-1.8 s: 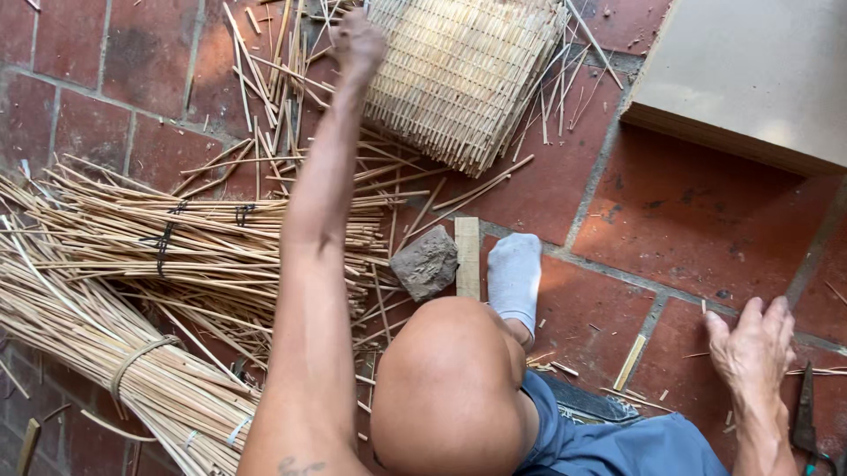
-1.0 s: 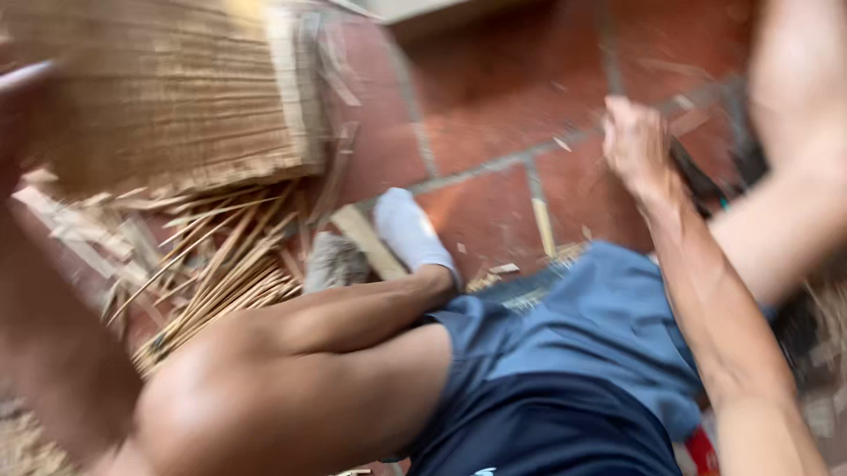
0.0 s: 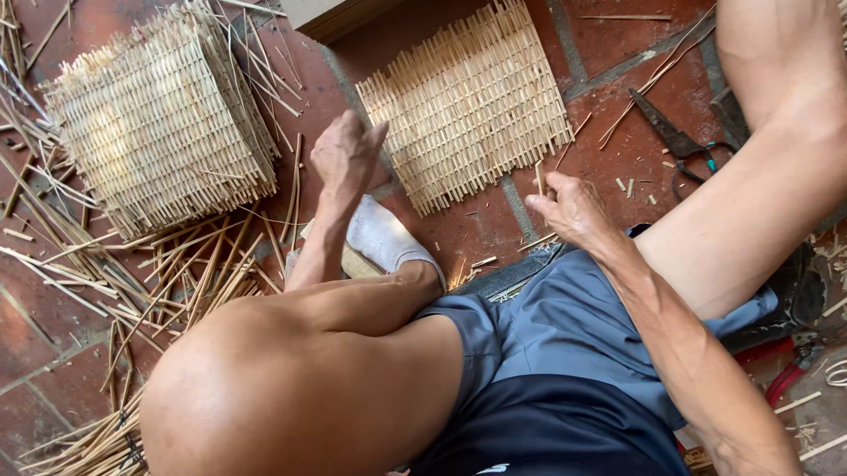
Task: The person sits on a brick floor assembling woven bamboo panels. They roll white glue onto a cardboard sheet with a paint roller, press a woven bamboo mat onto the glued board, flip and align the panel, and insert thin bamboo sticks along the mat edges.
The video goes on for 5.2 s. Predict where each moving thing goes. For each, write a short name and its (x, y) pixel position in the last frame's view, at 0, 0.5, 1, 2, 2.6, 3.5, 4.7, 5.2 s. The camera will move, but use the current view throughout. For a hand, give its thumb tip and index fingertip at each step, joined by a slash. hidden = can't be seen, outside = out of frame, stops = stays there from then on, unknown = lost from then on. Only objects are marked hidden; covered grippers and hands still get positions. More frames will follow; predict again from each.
woven bamboo mat: (464, 108) (459, 120) (461, 117) (461, 117) (461, 117) (461, 117) (463, 130) (460, 125)
short flat bamboo strip: (540, 180) (544, 184) (539, 177) (503, 196) (480, 207) (455, 213) (545, 39) (535, 56)
left hand: (391, 127)/(372, 133) (517, 131)/(525, 85) (517, 135)/(529, 90) (503, 134)/(512, 88) (488, 142)/(484, 88) (487, 137)/(483, 86) (531, 177)/(532, 118) (527, 178)/(530, 118)
right hand: (533, 197)/(539, 197) (546, 193)/(555, 206) (541, 186)/(551, 200) (510, 206)/(520, 217) (484, 217)/(494, 226) (463, 227)/(474, 235) (542, 27)/(532, 40) (530, 52)/(523, 53)

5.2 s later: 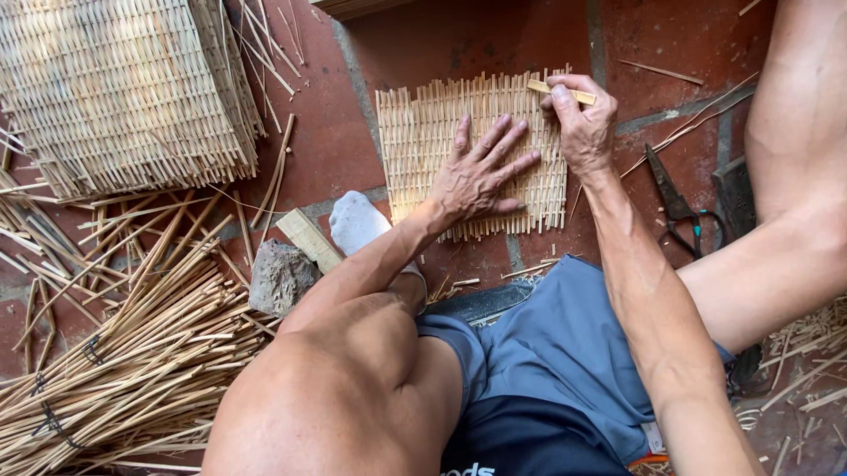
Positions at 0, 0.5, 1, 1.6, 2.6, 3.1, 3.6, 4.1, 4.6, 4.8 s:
short flat bamboo strip: (561, 91) (533, 96) (522, 94) (471, 92) (419, 98) (466, 95) (612, 104) (638, 134) stops
left hand: (524, 209)/(540, 151) (528, 205)/(540, 145) (528, 202)/(540, 143) (508, 217)/(517, 157) (514, 217)/(518, 154) (510, 217)/(519, 157) (510, 211)/(516, 149) (504, 198)/(512, 153) (512, 203)/(517, 158) (517, 209)/(514, 161)
right hand: (557, 86)/(549, 83) (537, 89)/(528, 85) (523, 85)/(516, 85) (476, 90)/(469, 84) (432, 91)/(427, 85) (469, 90)/(463, 87) (593, 105)/(609, 115) (426, 106)/(433, 122) (431, 104)/(435, 112) (432, 103)/(432, 113)

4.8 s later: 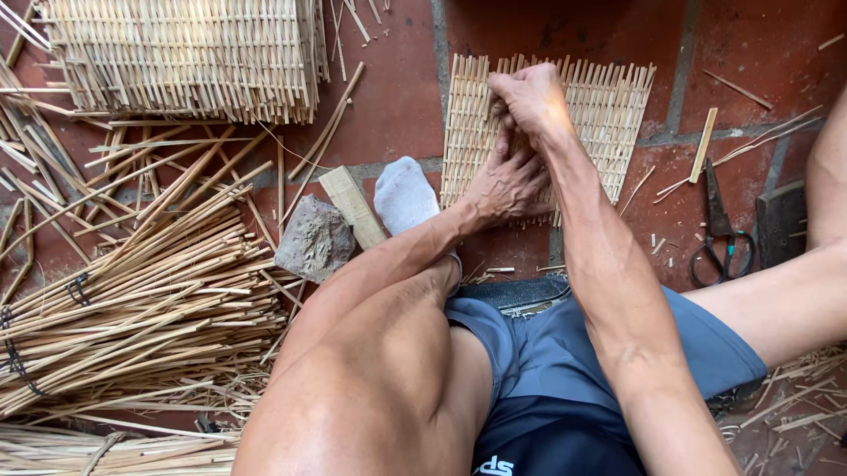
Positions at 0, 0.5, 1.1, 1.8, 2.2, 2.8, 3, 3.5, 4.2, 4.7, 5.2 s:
woven bamboo mat: (544, 139) (544, 139) (542, 141) (538, 141) (543, 140) (698, 138) (582, 141) (545, 140) stops
thin bamboo stick: hidden hidden hidden hidden hidden (614, 219) (535, 215) (514, 220) hidden hidden hidden
left hand: (552, 208)/(557, 159) (546, 203)/(559, 157) (509, 156)/(524, 128) (454, 141)/(443, 97) (459, 129)/(459, 111) (515, 159)/(528, 154) (483, 185)/(498, 178) (485, 219)/(513, 202) (466, 187)/(475, 161) (468, 179)/(483, 154) (469, 171)/(472, 141)
right hand: (497, 84)/(496, 95) (487, 69)/(488, 61) (543, 95)/(543, 93) (473, 205)/(475, 213) (641, 136)/(640, 127) (637, 198)/(614, 198) (544, 219)/(536, 222) (520, 225)/(520, 223) (511, 195)/(511, 202) (502, 193)/(508, 198) (498, 220)/(497, 214)

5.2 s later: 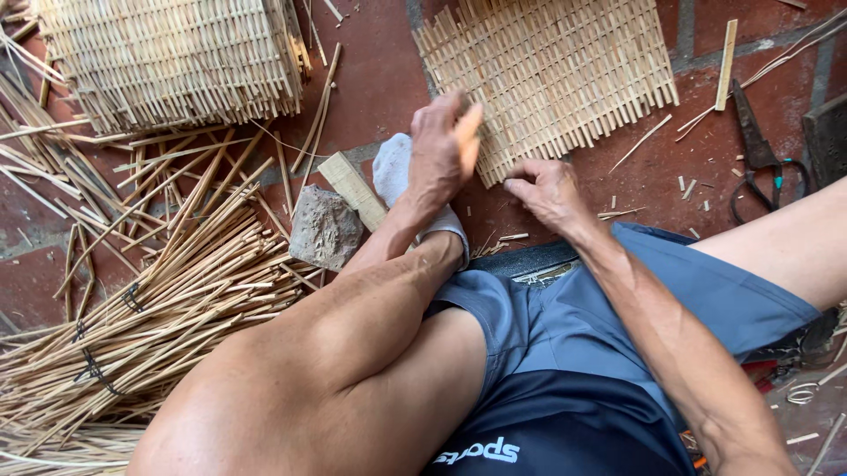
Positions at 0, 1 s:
left hand: (470, 133)/(469, 101) (481, 154)/(478, 138)
right hand: (510, 181)/(508, 175) (512, 212)/(518, 207)

